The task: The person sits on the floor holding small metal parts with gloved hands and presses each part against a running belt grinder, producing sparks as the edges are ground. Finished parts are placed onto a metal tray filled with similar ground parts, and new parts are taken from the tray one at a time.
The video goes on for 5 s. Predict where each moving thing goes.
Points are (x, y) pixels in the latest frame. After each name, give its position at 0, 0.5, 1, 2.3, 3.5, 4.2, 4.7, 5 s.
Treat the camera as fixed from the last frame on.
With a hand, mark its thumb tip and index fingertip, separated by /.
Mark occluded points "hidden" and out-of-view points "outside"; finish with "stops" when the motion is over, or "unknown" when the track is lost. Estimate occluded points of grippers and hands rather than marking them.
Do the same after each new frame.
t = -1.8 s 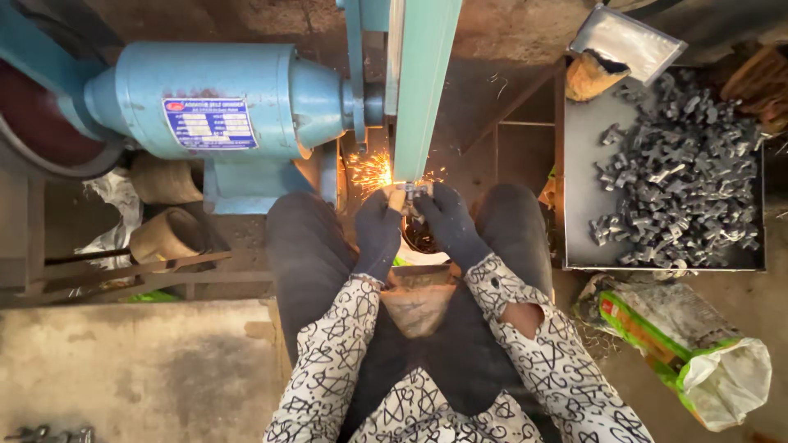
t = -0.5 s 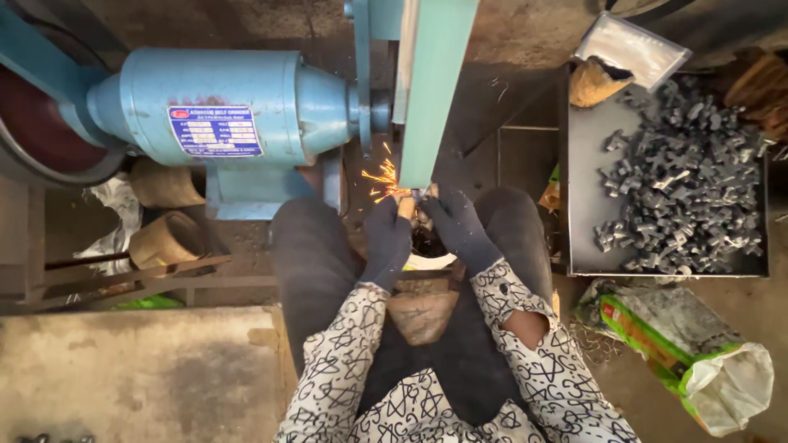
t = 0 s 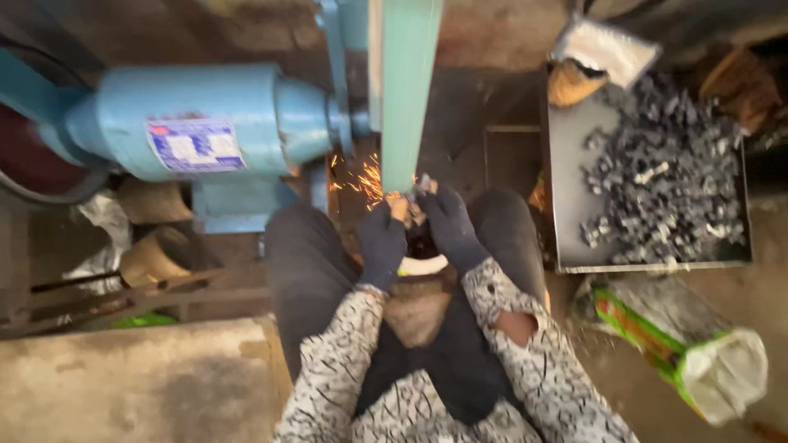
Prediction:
small metal part: hidden hidden hidden (399, 206) (399, 207) (418, 200) (410, 212) (411, 207)
left hand: (401, 202)/(400, 204) (456, 288)/(464, 273) (424, 225)/(434, 222) (387, 206)/(398, 209) (395, 212)/(401, 203) (407, 204)/(409, 201) (396, 217)/(395, 203) (397, 214)/(391, 199)
right hand: (429, 196)/(422, 199) (574, 193)/(578, 185) (542, 183)/(540, 180) (403, 222)/(396, 216) (411, 218)/(399, 219) (428, 207)/(423, 211) (410, 227)/(407, 226) (412, 209)/(408, 219)

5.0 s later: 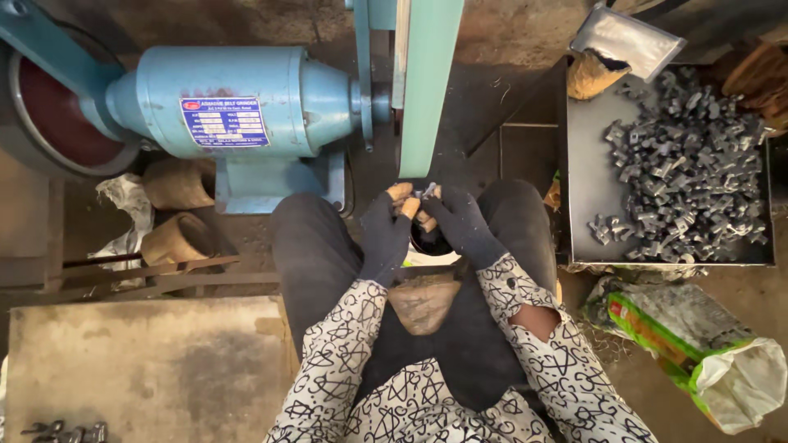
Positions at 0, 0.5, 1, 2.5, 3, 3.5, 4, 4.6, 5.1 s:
small metal part: hidden hidden hidden (414, 191) (425, 188) (422, 198) (420, 189) (431, 204) (425, 187)
left hand: (412, 201)/(406, 187) (417, 199)/(418, 196) (442, 244)/(432, 235) (404, 190)/(408, 189) (414, 196)/(412, 201) (420, 203)/(424, 192) (405, 194)/(408, 194) (415, 199)/(424, 200) (413, 193)/(419, 191)
right hand: (427, 197)/(422, 207) (437, 187)/(432, 188) (575, 132)/(610, 118) (413, 202)/(412, 207) (426, 200)/(421, 200) (429, 214)/(430, 204) (428, 198)/(426, 200) (443, 209)/(445, 195) (428, 195)/(422, 198)

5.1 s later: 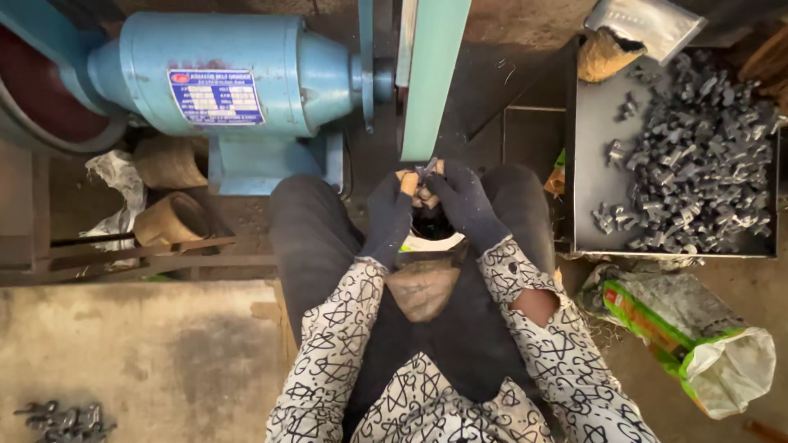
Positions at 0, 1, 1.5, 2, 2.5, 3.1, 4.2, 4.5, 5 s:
small metal part: hidden hidden hidden (402, 198) (415, 176) (425, 170) (434, 172) (431, 183) (426, 165)
left hand: (413, 177)/(419, 175) (455, 243)/(445, 235) (388, 172)/(404, 169) (394, 173)/(409, 174) (406, 176)/(412, 175) (415, 180)/(411, 188) (419, 175)/(421, 171) (415, 176)/(427, 178) (414, 172)/(418, 171)
right hand: (429, 179)/(422, 182) (598, 154)/(617, 143) (429, 203)/(428, 202) (402, 211)/(397, 219) (415, 184)/(412, 191) (428, 181)/(424, 184) (439, 180)/(435, 175) (441, 191)/(443, 179) (431, 173)/(428, 176)

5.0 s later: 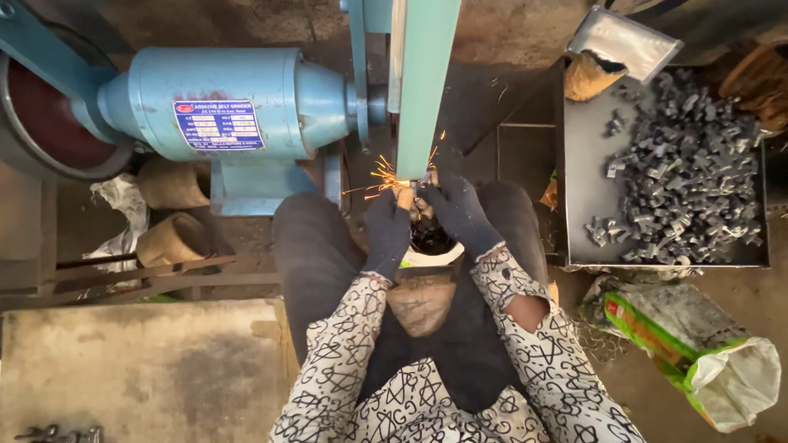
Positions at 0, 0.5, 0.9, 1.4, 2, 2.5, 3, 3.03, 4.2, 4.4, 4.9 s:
left hand: (410, 191)/(413, 190) (414, 197)/(417, 198) (441, 244)/(428, 230) (427, 254)/(415, 245) (452, 248)/(441, 234) (453, 247)/(441, 235) (419, 201)/(434, 204) (415, 199)/(429, 200) (404, 201)/(408, 195) (410, 203)/(410, 197) (415, 202)/(415, 198)
right hand: (426, 191)/(423, 194) (438, 190)/(432, 194) (602, 128)/(649, 112) (642, 76)/(694, 48) (573, 162)/(591, 146) (591, 128)/(617, 113) (443, 208)/(448, 190) (441, 207)/(447, 192) (415, 209)/(414, 202) (422, 205)/(417, 204) (430, 202)/(423, 195)

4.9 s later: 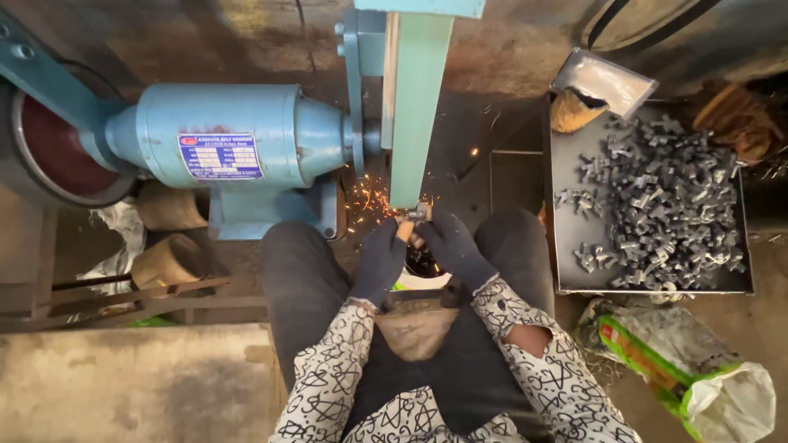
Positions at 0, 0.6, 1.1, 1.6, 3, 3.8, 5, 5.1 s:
left hand: (407, 228)/(407, 223) (395, 217)/(402, 216) (416, 225)/(419, 219) (403, 228)/(402, 220) (402, 214)/(430, 223) (395, 224)/(403, 225) (408, 228)/(410, 216) (405, 227)/(410, 217)
right hand: (421, 228)/(415, 220) (415, 223)/(413, 220) (435, 230)/(434, 221) (420, 226)/(414, 229) (443, 230)/(455, 215) (404, 233)/(403, 241) (418, 238)/(416, 225) (419, 238)/(415, 226)

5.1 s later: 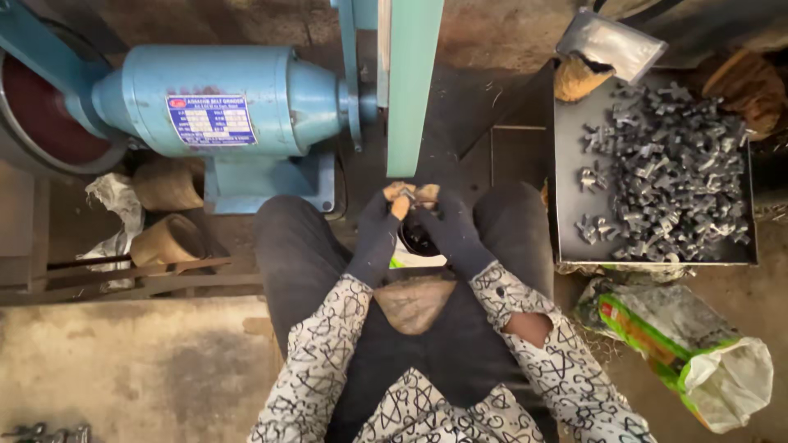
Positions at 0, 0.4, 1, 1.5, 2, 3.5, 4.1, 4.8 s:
small metal part: (409, 194) (409, 188) (423, 202) (417, 181) (424, 176) hidden hidden hidden
left hand: (404, 199)/(409, 189) (397, 190)/(403, 188) (413, 198)/(415, 194) (403, 195)/(407, 193) (407, 194)/(411, 192) (389, 194)/(396, 187) (396, 202)/(400, 194) (408, 205)/(411, 193)
right hand: (418, 210)/(414, 199) (417, 198)/(414, 196) (435, 208)/(434, 193) (418, 192)/(413, 195) (430, 184)/(425, 181) (400, 210)/(394, 213) (409, 208)/(405, 200) (414, 214)/(414, 201)

